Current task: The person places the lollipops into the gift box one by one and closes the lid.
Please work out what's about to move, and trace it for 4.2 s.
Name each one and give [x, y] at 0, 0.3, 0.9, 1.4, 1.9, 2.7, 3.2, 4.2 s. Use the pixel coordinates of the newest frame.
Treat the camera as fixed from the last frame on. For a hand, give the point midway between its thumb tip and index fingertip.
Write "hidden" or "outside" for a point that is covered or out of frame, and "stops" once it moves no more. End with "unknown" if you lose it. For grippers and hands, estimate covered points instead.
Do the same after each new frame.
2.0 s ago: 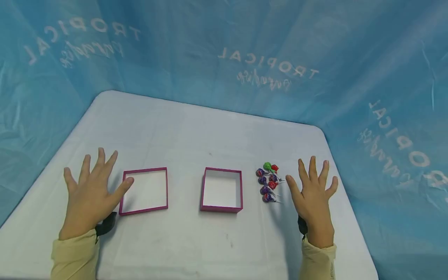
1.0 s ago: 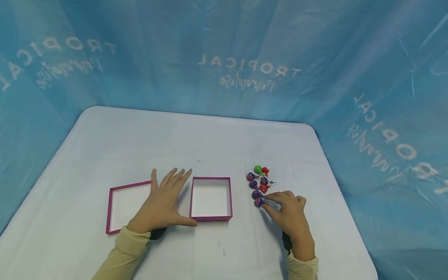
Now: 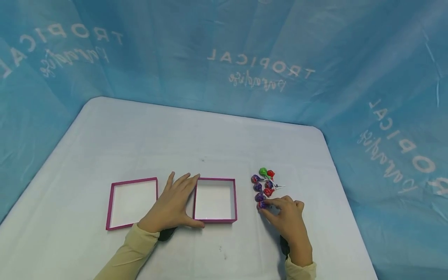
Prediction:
purple lollipop: [262, 205] [263, 203] [254, 196] [230, 195] [209, 202] [203, 208] [202, 208] [204, 214]
right hand: [263, 208] [265, 206] [254, 197] [231, 198] [210, 204] [202, 209] stops

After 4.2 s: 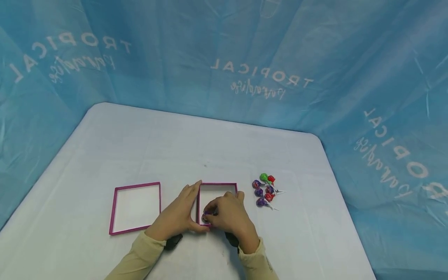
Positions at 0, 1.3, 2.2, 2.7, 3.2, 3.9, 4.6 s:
right hand: [205, 216] [219, 204] [262, 198] stops

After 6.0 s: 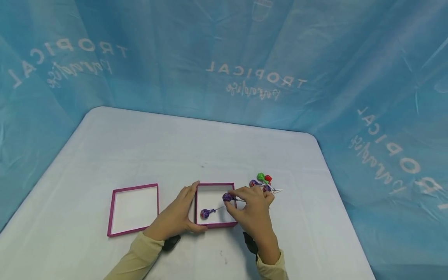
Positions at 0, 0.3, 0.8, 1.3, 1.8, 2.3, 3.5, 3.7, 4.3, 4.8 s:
purple lollipop: [227, 198] [219, 200] [210, 203] [205, 205] [205, 206] stops
right hand: [227, 198] [219, 201] [210, 204] [207, 206] [206, 206] [206, 207] [207, 209] [207, 208] [207, 207] [218, 197]

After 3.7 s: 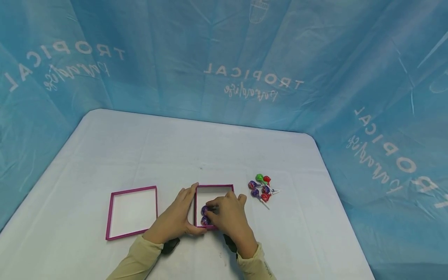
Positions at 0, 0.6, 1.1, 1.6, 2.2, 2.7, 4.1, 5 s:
purple lollipop: [255, 193] [255, 193] [255, 193] [255, 193] [255, 193] [255, 193] [255, 191] [245, 188]
right hand: [206, 210] [206, 208] [217, 198] [227, 193] [243, 189] [255, 191] [257, 191] [246, 187]

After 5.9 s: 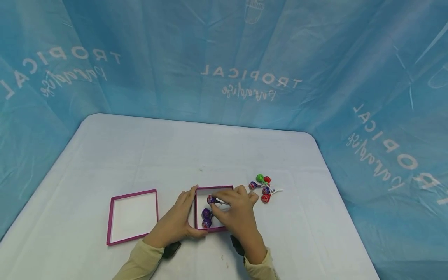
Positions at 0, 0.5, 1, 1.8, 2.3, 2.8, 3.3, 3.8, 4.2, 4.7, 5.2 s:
right hand: [212, 200] [211, 201] [211, 201] [211, 204] [210, 205] [210, 206] [210, 206] [210, 206] [210, 205] [215, 200] [227, 196]

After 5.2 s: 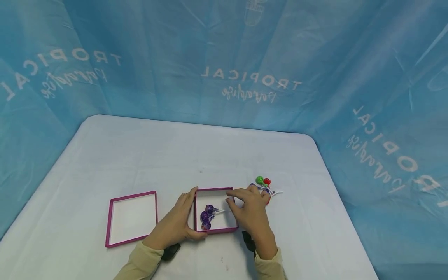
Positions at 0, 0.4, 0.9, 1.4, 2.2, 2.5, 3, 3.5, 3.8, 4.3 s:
red lollipop: hidden hidden [266, 199] [266, 199] [265, 199] [265, 199] [263, 196] [242, 191] [227, 190] [220, 194]
right hand: [227, 197] [240, 194] [262, 195] [269, 200] [266, 199] [265, 200] [264, 198] [243, 191] [228, 191] [220, 195]

